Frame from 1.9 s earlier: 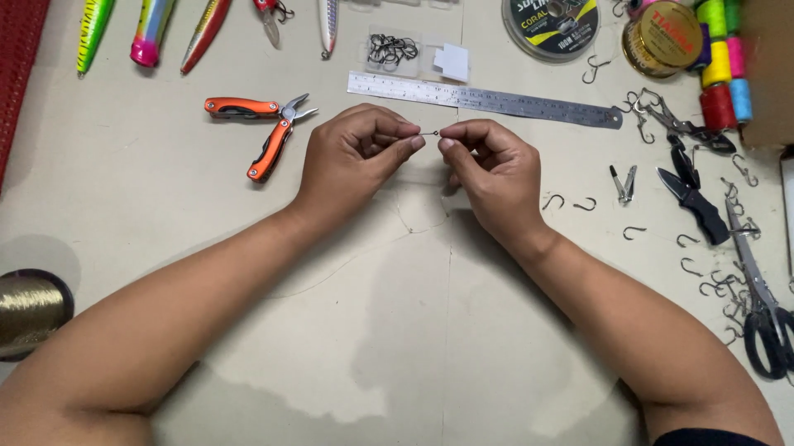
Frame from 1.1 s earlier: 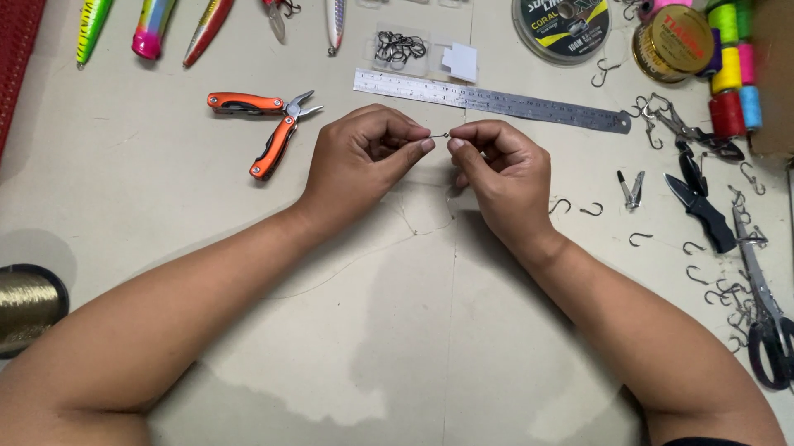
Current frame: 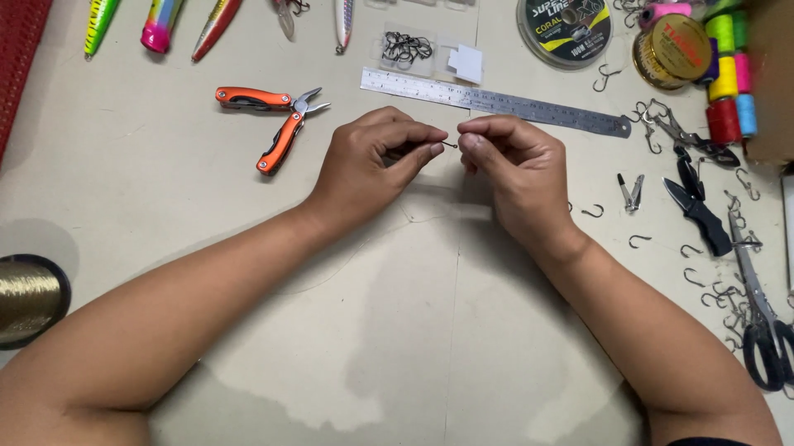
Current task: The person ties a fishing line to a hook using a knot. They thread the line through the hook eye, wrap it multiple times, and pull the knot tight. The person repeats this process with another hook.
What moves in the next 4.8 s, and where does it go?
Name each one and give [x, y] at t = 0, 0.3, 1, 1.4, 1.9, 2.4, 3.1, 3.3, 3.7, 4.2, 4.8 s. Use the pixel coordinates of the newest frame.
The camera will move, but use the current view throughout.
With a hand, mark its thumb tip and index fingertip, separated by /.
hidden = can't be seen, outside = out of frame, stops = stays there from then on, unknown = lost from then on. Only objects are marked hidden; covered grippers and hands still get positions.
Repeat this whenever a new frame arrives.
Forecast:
thin clear fishing line: [413, 222] [413, 218] [414, 215] [414, 212] [409, 211] [406, 211] [403, 211] [402, 210] [402, 209] [401, 204] [405, 200]
left hand: [433, 144]/[440, 132] [432, 149]/[444, 141] [434, 150]/[442, 148] [432, 146]/[441, 144] [432, 145]/[438, 140] [429, 146]/[439, 114] [434, 152]/[441, 135] [436, 152]/[439, 139] [431, 147]/[435, 139] stops
right hand: [469, 137]/[463, 124] [484, 135]/[473, 123] [458, 143]/[467, 118] [455, 149]/[460, 131] [447, 155]/[452, 129] [445, 158]/[450, 131] [445, 157]/[449, 131] [442, 162]/[446, 138] [443, 160]/[450, 129] [442, 159]/[453, 109] [458, 143]/[450, 131]

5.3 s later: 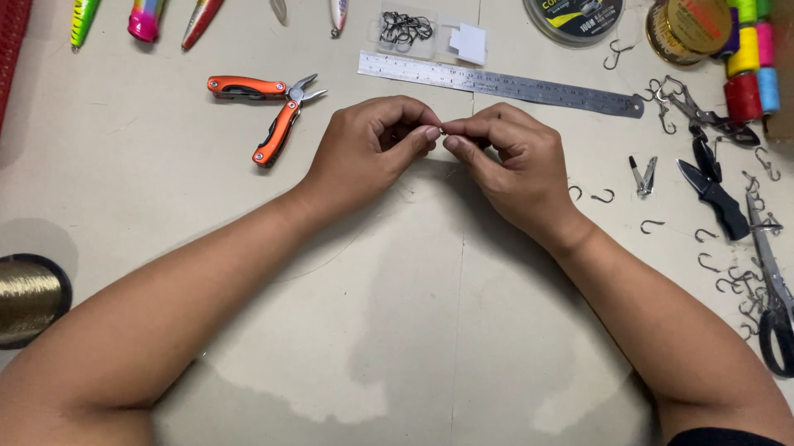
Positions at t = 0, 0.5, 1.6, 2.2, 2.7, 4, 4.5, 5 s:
thin clear fishing line: [408, 191] [408, 191] [405, 191] [407, 187] hidden [443, 161] [446, 163] [451, 166]
left hand: [430, 131]/[438, 124] [430, 135]/[435, 131] [430, 130]/[427, 144] [437, 136]/[436, 127] [441, 149]/[458, 133] [427, 142]/[428, 141] stops
right hand: [452, 135]/[448, 121] [456, 133]/[448, 131] [448, 140]/[444, 142] [449, 140]/[445, 142] [455, 141]/[450, 141] [459, 138]/[456, 107] [474, 133]/[472, 100] [492, 123]/[495, 96]

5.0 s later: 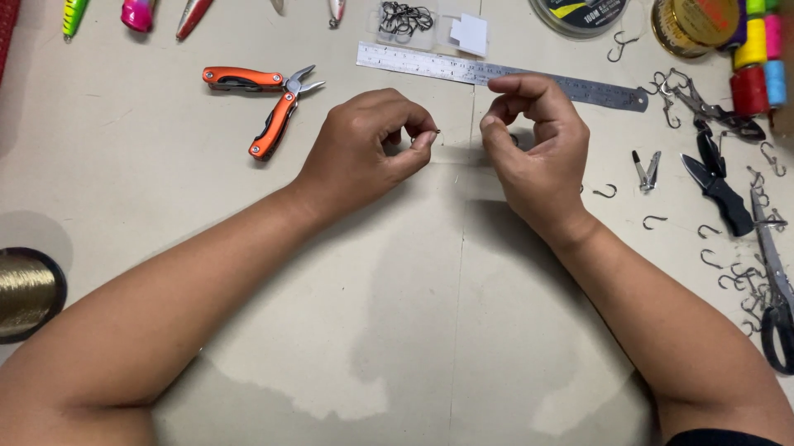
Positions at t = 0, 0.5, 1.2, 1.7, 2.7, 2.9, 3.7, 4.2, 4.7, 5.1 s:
thin clear fishing line: [449, 159] [451, 161] [452, 160] [451, 145] [454, 130] [452, 134] [444, 138] [444, 131] [440, 134] [441, 140]
left hand: [425, 136]/[427, 139] [424, 135]/[426, 137] [426, 132]/[427, 137] [438, 136]/[435, 136] [445, 142]/[443, 131] [443, 140]/[438, 136] [427, 125]/[427, 131] [428, 130]/[432, 125] [426, 131]/[430, 127] [430, 137]/[426, 141]
right hand: [492, 115]/[495, 86] [505, 109]/[511, 85] [508, 109]/[517, 77] [459, 129]/[454, 119] [455, 132]/[456, 140] [452, 137]/[453, 145] [495, 100]/[487, 86] [451, 129]/[451, 123] [442, 135]/[440, 131] [464, 126]/[453, 153]

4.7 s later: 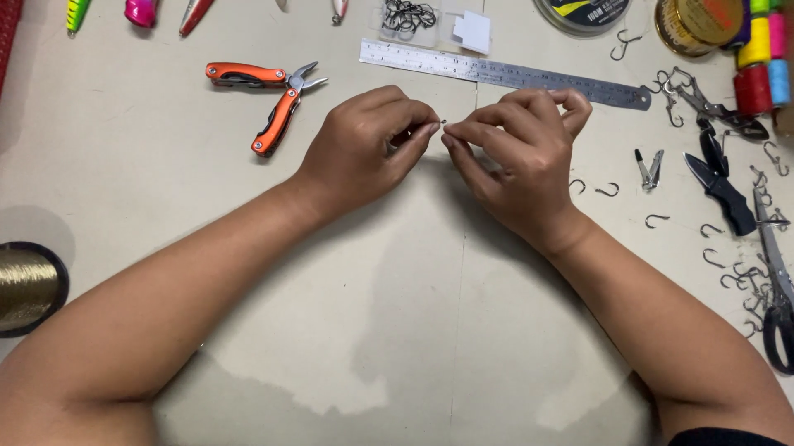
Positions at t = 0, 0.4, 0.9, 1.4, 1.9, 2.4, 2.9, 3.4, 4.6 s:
small dark fishing hook: [440, 123] [441, 130] [449, 141] [452, 137] [446, 129] [440, 121] [446, 127] [446, 128] [458, 149]
thin clear fishing line: [443, 129] [443, 134] [451, 140] [455, 134] [447, 133] [441, 129] [445, 131] [447, 132] [463, 138]
left hand: [429, 126]/[433, 122] [432, 132]/[429, 135] [434, 140]/[437, 142] [433, 138]/[444, 138] [428, 129]/[448, 125] [427, 120]/[431, 122] [430, 124]/[434, 130] [431, 127]/[439, 132] [434, 117]/[442, 146]
right hand: [445, 130]/[443, 125] [467, 121]/[456, 148] [459, 129]/[454, 128] [462, 129]/[457, 134] [453, 135]/[448, 131] [443, 135]/[441, 127] [440, 137]/[442, 132] [444, 136]/[446, 132] [477, 121]/[472, 126]

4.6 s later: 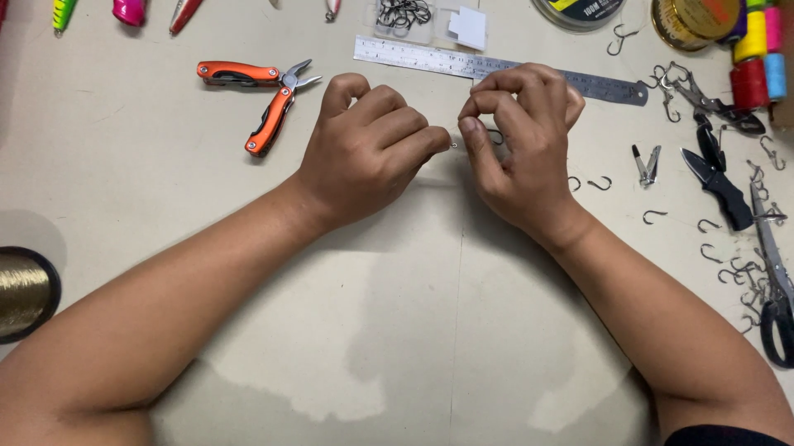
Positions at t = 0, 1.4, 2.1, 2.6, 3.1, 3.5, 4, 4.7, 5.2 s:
small dark fishing hook: [453, 145] [431, 111] [443, 128] [452, 140] [449, 131] [430, 108] [437, 119] [438, 115] [445, 121]
thin clear fishing line: [458, 134] [434, 119] [445, 136] [457, 130] [450, 129] [440, 121] [438, 123] [439, 122] [446, 125]
left hand: [428, 113]/[436, 142] [426, 109]/[422, 113] [429, 112]/[429, 125] [445, 123]/[432, 141] [433, 114]/[431, 129] [425, 103]/[420, 113] [429, 118]/[429, 124] [426, 121]/[430, 123] [436, 122]/[436, 125]
right hand: [471, 116]/[466, 122] [434, 130]/[432, 118] [451, 138]/[450, 143] [466, 115]/[464, 124] [449, 132]/[449, 133] [462, 122]/[456, 115] [436, 130]/[439, 117] [437, 132]/[438, 112] [442, 130]/[445, 127]

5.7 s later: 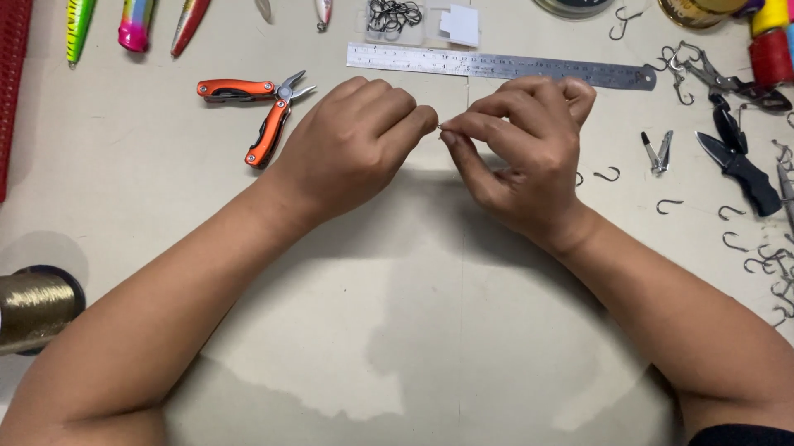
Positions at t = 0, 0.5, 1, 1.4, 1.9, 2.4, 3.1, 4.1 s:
small dark fishing hook: [439, 126] [451, 133] [434, 100] [438, 103] [448, 110] [447, 119] [552, 97] [515, 17]
thin clear fishing line: [442, 129] [451, 121] [439, 113] [438, 112] [446, 117] [454, 114] [511, 159] [504, 44]
left hand: [415, 111]/[418, 124] [426, 119]/[432, 129] [416, 92]/[416, 99] [422, 102]/[426, 109] [429, 113]/[438, 119] [426, 106]/[420, 120] [526, 74]/[540, 85] [502, 16]/[508, 26]
right hand: [447, 122]/[454, 132] [457, 107]/[461, 123] [457, 108]/[449, 85] [436, 124]/[441, 109] [443, 121]/[446, 121] [464, 100]/[466, 111] [531, 107]/[530, 124] [510, 29]/[521, 15]

